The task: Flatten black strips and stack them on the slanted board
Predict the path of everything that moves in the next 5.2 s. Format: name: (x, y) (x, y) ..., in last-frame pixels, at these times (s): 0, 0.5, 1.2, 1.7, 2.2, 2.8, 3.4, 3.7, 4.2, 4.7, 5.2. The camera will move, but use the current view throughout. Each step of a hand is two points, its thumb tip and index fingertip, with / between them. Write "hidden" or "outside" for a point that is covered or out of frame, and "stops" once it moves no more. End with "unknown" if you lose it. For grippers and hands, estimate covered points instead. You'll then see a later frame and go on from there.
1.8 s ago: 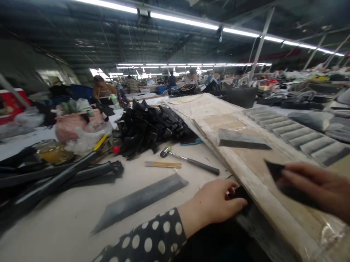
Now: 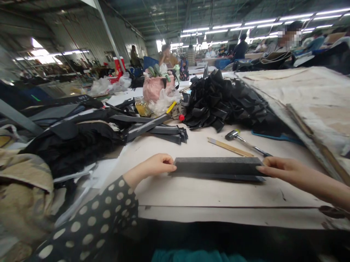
narrow black strip: (218, 166) (215, 170) (210, 169) (210, 169) (210, 168) (209, 169) (201, 169) stops
wide gray-black strip: (215, 178) (215, 178) (215, 178) (215, 178) (215, 178) (215, 178) (207, 163) stops
left hand: (176, 168)/(171, 170) (177, 171)/(171, 172) (178, 170)/(171, 172) (178, 170)/(171, 172) (176, 169)/(177, 166) (174, 172)/(178, 171) (239, 176)/(240, 179) (246, 174)/(248, 172) (246, 174)/(249, 172) (247, 173)/(251, 165) (251, 176)/(251, 171)
right hand: (258, 167)/(267, 175) (252, 174)/(265, 179) (253, 171)/(261, 175) (253, 173)/(261, 177) (253, 174)/(252, 163) (257, 178)/(249, 176) (257, 175)/(252, 174) (260, 177)/(255, 169) (259, 175)/(251, 171) (258, 178)/(251, 177) (262, 178)/(253, 176)

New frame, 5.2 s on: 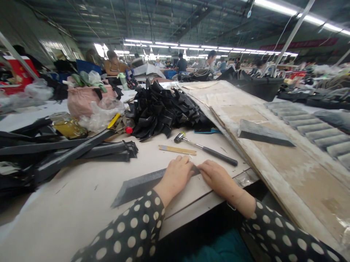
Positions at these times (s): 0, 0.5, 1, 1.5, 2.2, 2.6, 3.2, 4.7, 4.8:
narrow black strip: (153, 183) (153, 182) (152, 182) (152, 182) (149, 181) (149, 181) (176, 175) (152, 184) (150, 185)
wide gray-black strip: (153, 176) (153, 176) (152, 176) (152, 176) (149, 176) (149, 176) (176, 170) (152, 178) (151, 180)
left hand: (194, 172)/(194, 167) (194, 172)/(192, 167) (194, 171)/(191, 164) (192, 173)/(189, 163) (181, 166)/(186, 163) (182, 167)/(186, 167) (170, 172)/(176, 169) (137, 183)/(145, 177) (136, 184)/(146, 178)
right hand: (202, 171)/(198, 171) (207, 177)/(202, 179) (208, 176)/(203, 173) (203, 165)/(202, 169) (193, 161)/(188, 163) unknown

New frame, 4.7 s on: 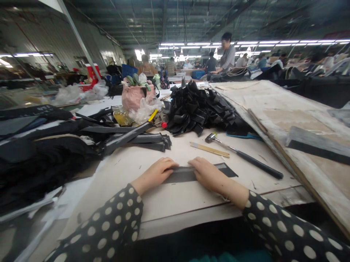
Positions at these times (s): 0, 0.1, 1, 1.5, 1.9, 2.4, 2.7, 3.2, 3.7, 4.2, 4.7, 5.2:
narrow black strip: (185, 175) (184, 175) (187, 178) (201, 198) (213, 208) (210, 207) (208, 209) (207, 208) (209, 210) (210, 211) (213, 213) (191, 177)
wide gray-black strip: (185, 170) (184, 171) (187, 173) (204, 192) (217, 205) (214, 203) (213, 206) (213, 205) (214, 207) (215, 208) (218, 210) (190, 171)
left hand: (172, 171)/(179, 167) (172, 171)/(179, 169) (165, 178)/(168, 159) (175, 163)/(177, 149) (184, 168)/(185, 159) (177, 167)/(180, 165) (175, 167)/(179, 166) (172, 169)/(177, 171) (182, 170)/(188, 164) (183, 172)/(189, 170) (187, 171)/(189, 164) (182, 167)/(186, 168)
right hand: (196, 171)/(188, 167) (194, 172)/(182, 170) (207, 175)/(211, 168) (214, 200)/(211, 193) (191, 169)/(184, 163) (189, 166)/(184, 165) (190, 166)/(185, 167) (191, 169)/(188, 173) (195, 161)/(189, 161) (195, 167)/(194, 170) (195, 176)/(197, 168) (200, 172)/(191, 170)

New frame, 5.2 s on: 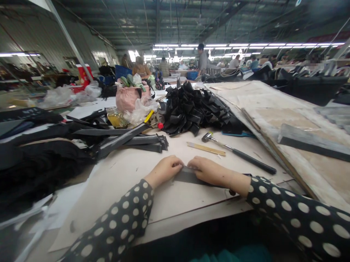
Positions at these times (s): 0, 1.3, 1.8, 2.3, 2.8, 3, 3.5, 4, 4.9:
narrow black strip: (189, 177) (205, 178) (215, 176) (214, 176) (212, 175) (214, 174) (215, 178) (214, 178) (202, 171)
wide gray-black strip: (188, 171) (206, 172) (215, 171) (214, 171) (212, 169) (215, 169) (215, 173) (215, 173) (203, 166)
hammer with black handle: (234, 151) (234, 151) (234, 151) (231, 158) (211, 170) (206, 173) (284, 169) (266, 161) (246, 151)
left hand: (180, 167)/(184, 167) (182, 174)/(184, 172) (181, 174)/(182, 165) (180, 175)/(177, 167) (180, 175)/(176, 158) (180, 174)/(175, 157) (180, 173)/(179, 160) (180, 174)/(181, 168) (179, 174)/(182, 172)
right hand: (198, 171)/(189, 170) (221, 182)/(220, 182) (247, 158)/(240, 151) (248, 174)/(238, 161) (225, 186)/(214, 170) (223, 188)/(211, 174) (307, 208)/(288, 183) unknown

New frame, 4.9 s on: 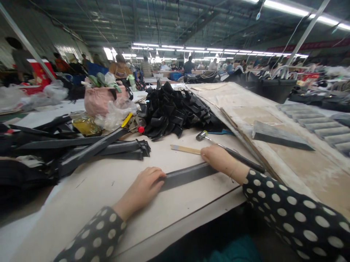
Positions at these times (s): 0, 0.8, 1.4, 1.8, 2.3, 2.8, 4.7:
narrow black strip: (187, 175) (195, 172) (185, 176) (189, 175) (131, 153) (140, 138) hidden
wide gray-black strip: (187, 170) (194, 167) (184, 171) (189, 170) (131, 147) (140, 134) hidden
left hand: (162, 182)/(166, 179) (162, 185)/(162, 179) (162, 184)/(163, 180) (159, 186)/(161, 180) (93, 157)/(97, 149) (135, 142)/(137, 136) (209, 178)/(211, 168)
right hand: (204, 154)/(205, 157) (161, 184)/(160, 186) (210, 165)/(205, 168) (217, 162)/(213, 162) (204, 153)/(202, 152) (217, 148)/(214, 150) outside

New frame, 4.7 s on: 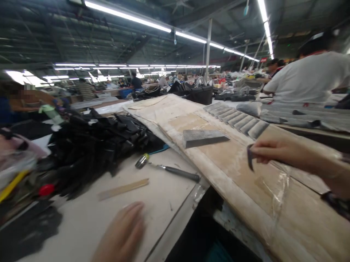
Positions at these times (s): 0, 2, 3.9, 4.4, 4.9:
wide gray-black strip: (250, 156) outside outside stops
narrow black strip: (204, 138) (207, 136) (192, 184) (129, 259) outside
left hand: (140, 229)/(144, 209) outside/(150, 256) (183, 223)/(194, 229) outside outside
right hand: (252, 149)/(253, 156) (185, 147)/(188, 147) unknown

